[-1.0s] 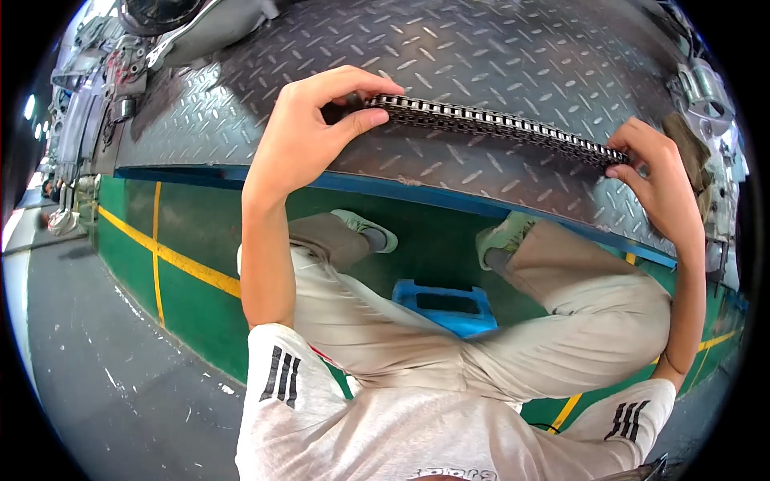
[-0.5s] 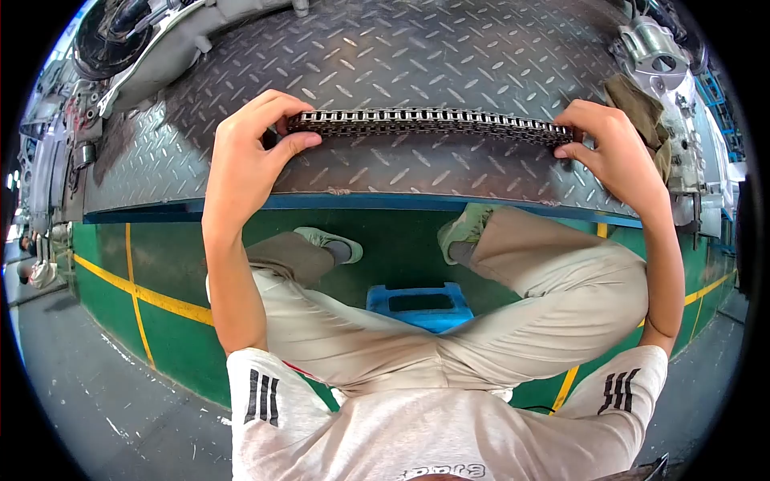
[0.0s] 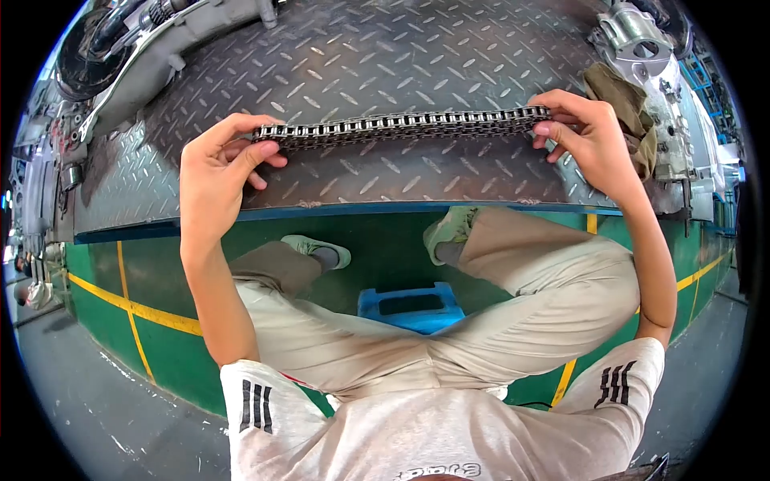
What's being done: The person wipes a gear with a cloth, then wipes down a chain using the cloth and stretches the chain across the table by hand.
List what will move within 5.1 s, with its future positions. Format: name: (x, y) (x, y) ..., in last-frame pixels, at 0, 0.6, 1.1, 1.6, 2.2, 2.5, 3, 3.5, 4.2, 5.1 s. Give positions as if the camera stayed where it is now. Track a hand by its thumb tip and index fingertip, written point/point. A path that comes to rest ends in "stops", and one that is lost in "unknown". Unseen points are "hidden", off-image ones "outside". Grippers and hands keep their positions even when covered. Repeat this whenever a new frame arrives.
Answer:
dark metal roller chain: (403, 126) (404, 124) (393, 128) (504, 127) (545, 113) (526, 110) (495, 108) (477, 105) (489, 91) outside
left hand: (272, 142)/(275, 127) (264, 133)/(265, 115) (307, 46)/(314, 20) (546, 58)/(541, 32) (546, 86)/(543, 76) (569, 104)/(565, 88) (432, 124)/(434, 89) (414, 108)/(413, 89) (443, 99)/(439, 66) (478, 1)/outside
right hand: (540, 126)/(528, 108) (535, 121)/(526, 101) (518, 102)/(507, 80) (531, 94)/(522, 69) (527, 124)/(531, 113) (537, 135)/(532, 108) (525, 125)/(528, 95) (524, 114)/(526, 83) (534, 108)/(535, 85) (556, 23)/(553, 5)

